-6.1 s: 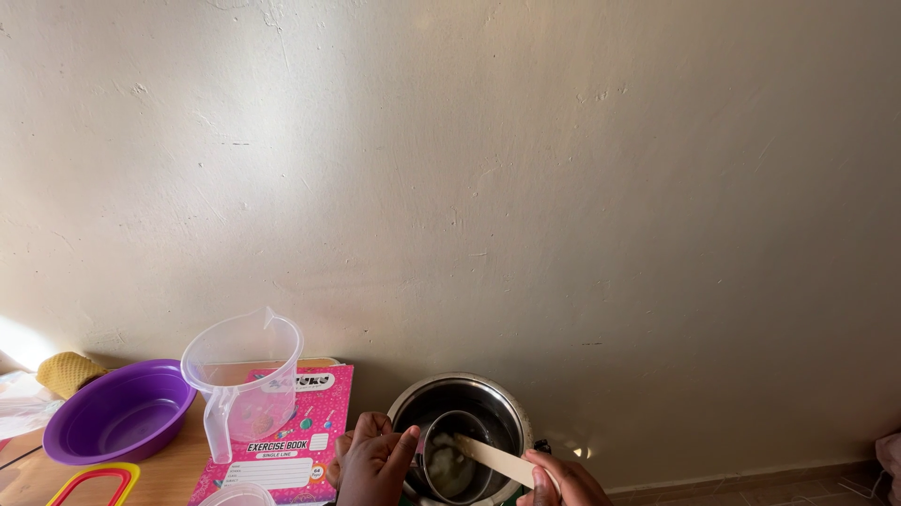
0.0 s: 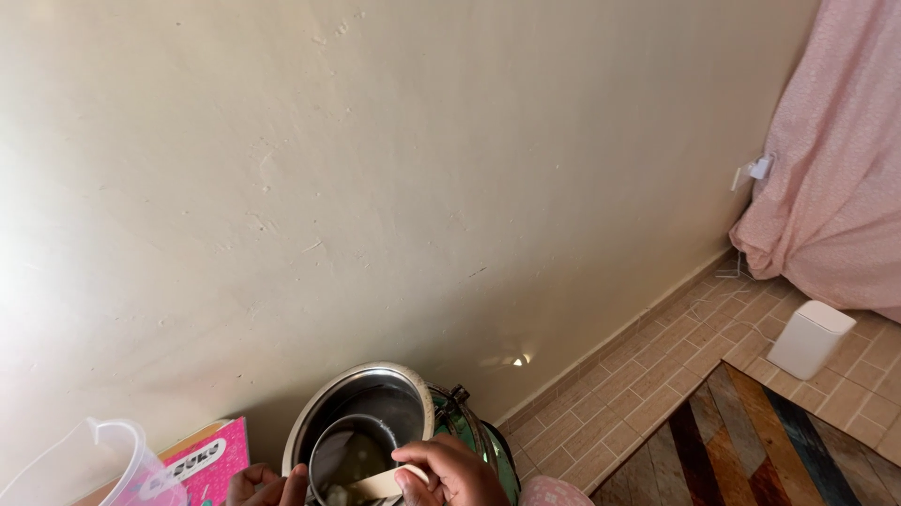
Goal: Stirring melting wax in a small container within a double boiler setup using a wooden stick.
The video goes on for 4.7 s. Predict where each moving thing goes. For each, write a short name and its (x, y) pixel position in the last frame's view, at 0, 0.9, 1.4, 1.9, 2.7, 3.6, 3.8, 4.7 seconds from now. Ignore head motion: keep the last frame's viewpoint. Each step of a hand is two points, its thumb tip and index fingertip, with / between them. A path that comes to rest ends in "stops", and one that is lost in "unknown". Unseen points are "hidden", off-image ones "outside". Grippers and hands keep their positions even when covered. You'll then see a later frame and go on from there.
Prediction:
flat wooden stirring stick: (380, 485) (376, 477) (383, 458) (385, 462) (383, 473) (380, 477) (379, 475) (382, 470)
right hand: (399, 473)/(395, 457) (402, 474)/(390, 454) (421, 448)/(408, 436) (417, 458)/(405, 441) (412, 473)/(399, 454) (409, 476)/(397, 457) (410, 471)/(397, 456) (416, 467)/(405, 448)

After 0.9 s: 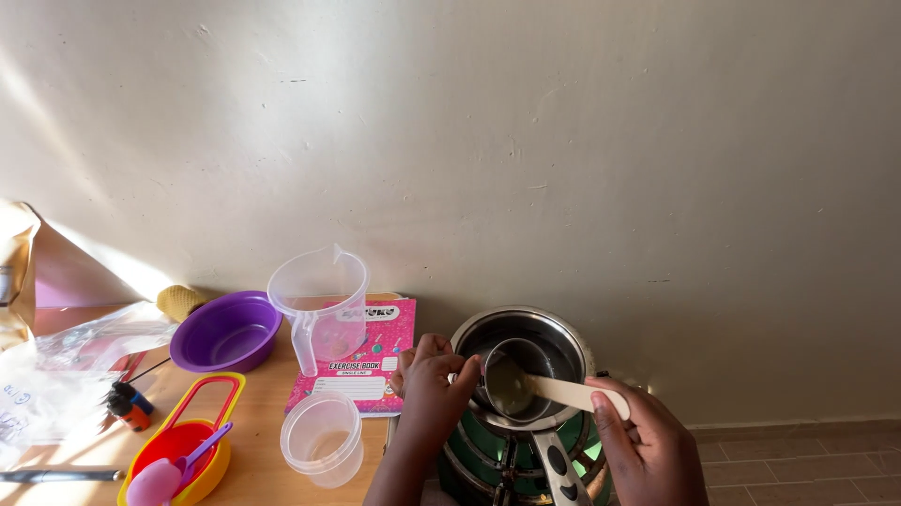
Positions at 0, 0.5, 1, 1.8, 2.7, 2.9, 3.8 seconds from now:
right hand: (600, 403)/(586, 383) (624, 393)/(605, 378) (617, 399)/(601, 381) (614, 407)/(600, 387) stops

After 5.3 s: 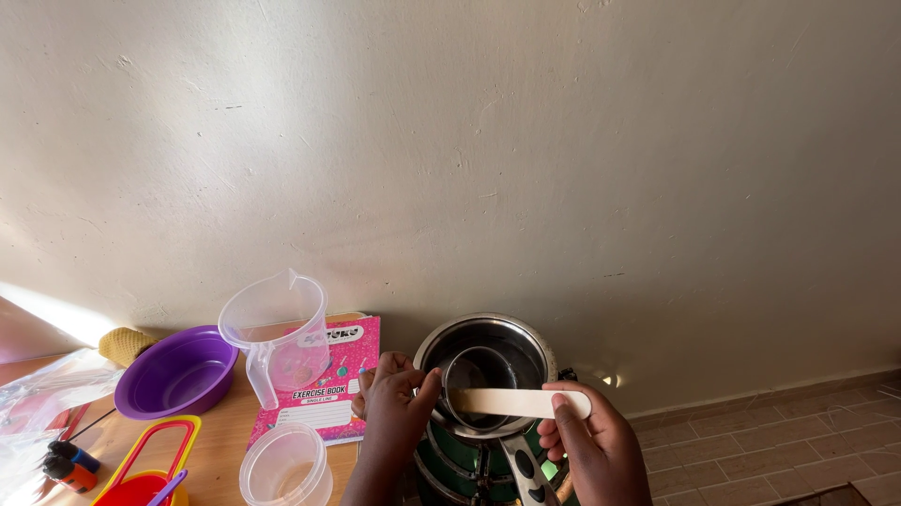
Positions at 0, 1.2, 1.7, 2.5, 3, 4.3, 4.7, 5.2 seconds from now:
left hand: (439, 374)/(433, 405) (438, 370)/(415, 401) (436, 371)/(413, 402) (435, 370)/(411, 400) (436, 371)/(427, 395) stops
right hand: (560, 401)/(540, 391) (539, 418)/(520, 407) (549, 407)/(532, 386) (552, 403)/(536, 385) (553, 407)/(535, 396) (543, 418)/(525, 408) (567, 398)/(548, 386) (543, 418)/(522, 407)

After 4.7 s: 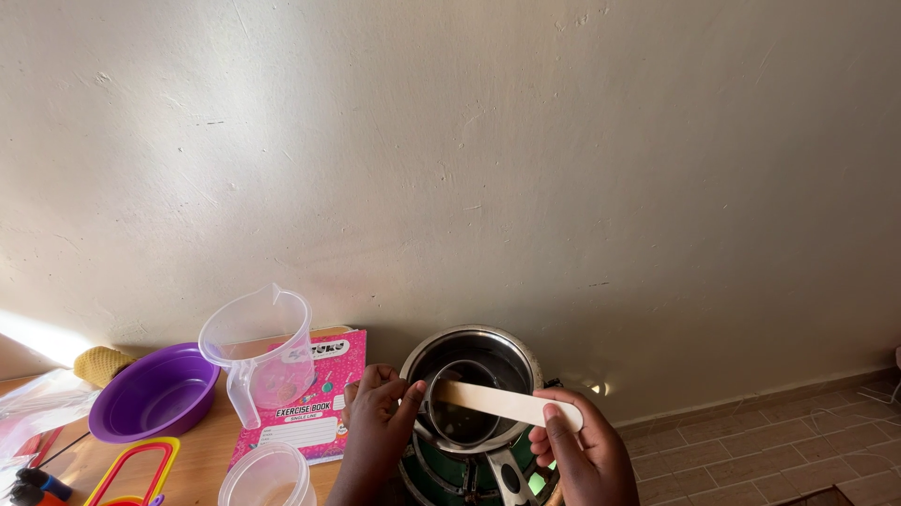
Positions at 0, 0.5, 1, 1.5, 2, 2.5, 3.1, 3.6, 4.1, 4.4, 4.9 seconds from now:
flat wooden stirring stick: (508, 405) (498, 430) (502, 429) (514, 404) (503, 421) (513, 417) (504, 421) (506, 431) (512, 407) (511, 421) (505, 417)
right hand: (551, 411)/(532, 399) (527, 432)/(507, 420) (533, 426)/(516, 420) (544, 423)/(529, 403) (542, 425)/(526, 410) (538, 429)/(521, 409) (544, 423)/(523, 406) (533, 435)/(515, 421) (543, 426)/(528, 402) (537, 433)/(518, 415) (542, 428)/(523, 408)

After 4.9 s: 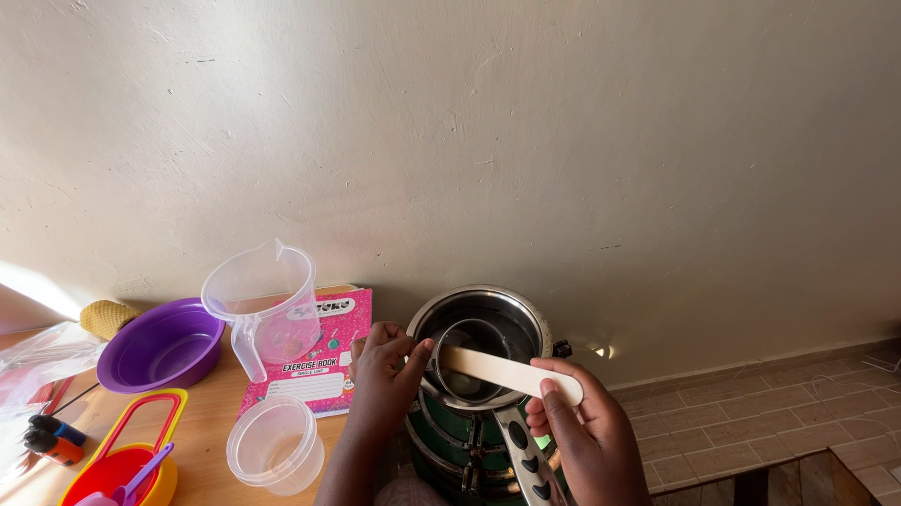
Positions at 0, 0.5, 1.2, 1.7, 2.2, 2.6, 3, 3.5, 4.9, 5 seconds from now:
flat wooden stirring stick: (511, 374) (522, 380) (523, 371) (526, 367) (525, 369) (524, 378) (509, 376) (520, 385) (523, 374) (531, 372)
left hand: (430, 343)/(423, 366) (430, 343)/(424, 365) (429, 340)/(400, 370) (419, 333)/(406, 370) (427, 336)/(422, 372) (427, 341)/(418, 371) (423, 340)/(416, 369) (424, 342)/(411, 371) (427, 344)/(418, 368) (427, 344)/(419, 366)
right hand: (550, 385)/(530, 366) (547, 392)/(530, 369) (562, 383)/(541, 363) (569, 382)/(549, 360) (563, 385)/(544, 364) (543, 387)/(523, 370) (549, 383)/(529, 366) (546, 395)/(527, 375) (581, 419)/(575, 385) (597, 419)/(592, 390)

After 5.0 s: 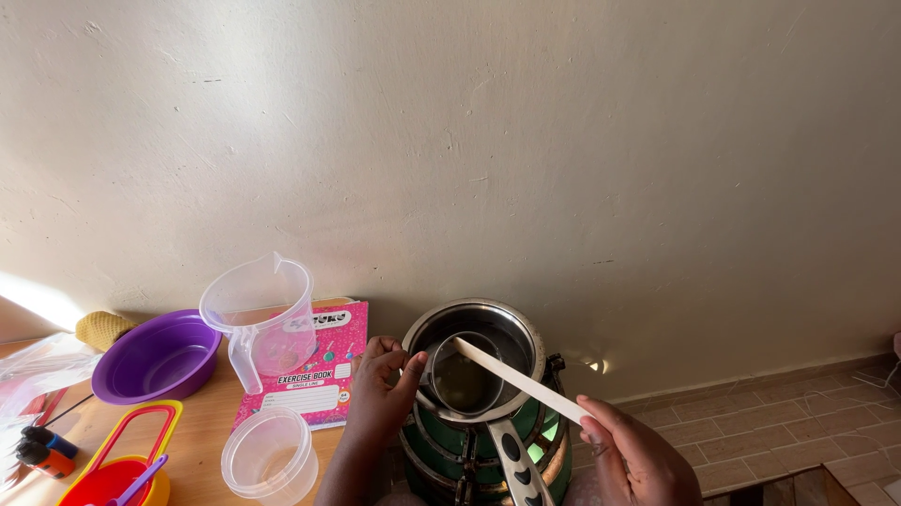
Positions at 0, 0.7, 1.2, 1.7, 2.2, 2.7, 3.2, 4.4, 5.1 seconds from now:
flat wooden stirring stick: (525, 384) (521, 411) (519, 412) (543, 423) (543, 406) (544, 409) (558, 413) hidden outside
right hand: (589, 430)/(584, 401) (582, 454)/(570, 423) (581, 464)/(567, 430) (612, 433)/(605, 411) (625, 431)/(612, 413) stops

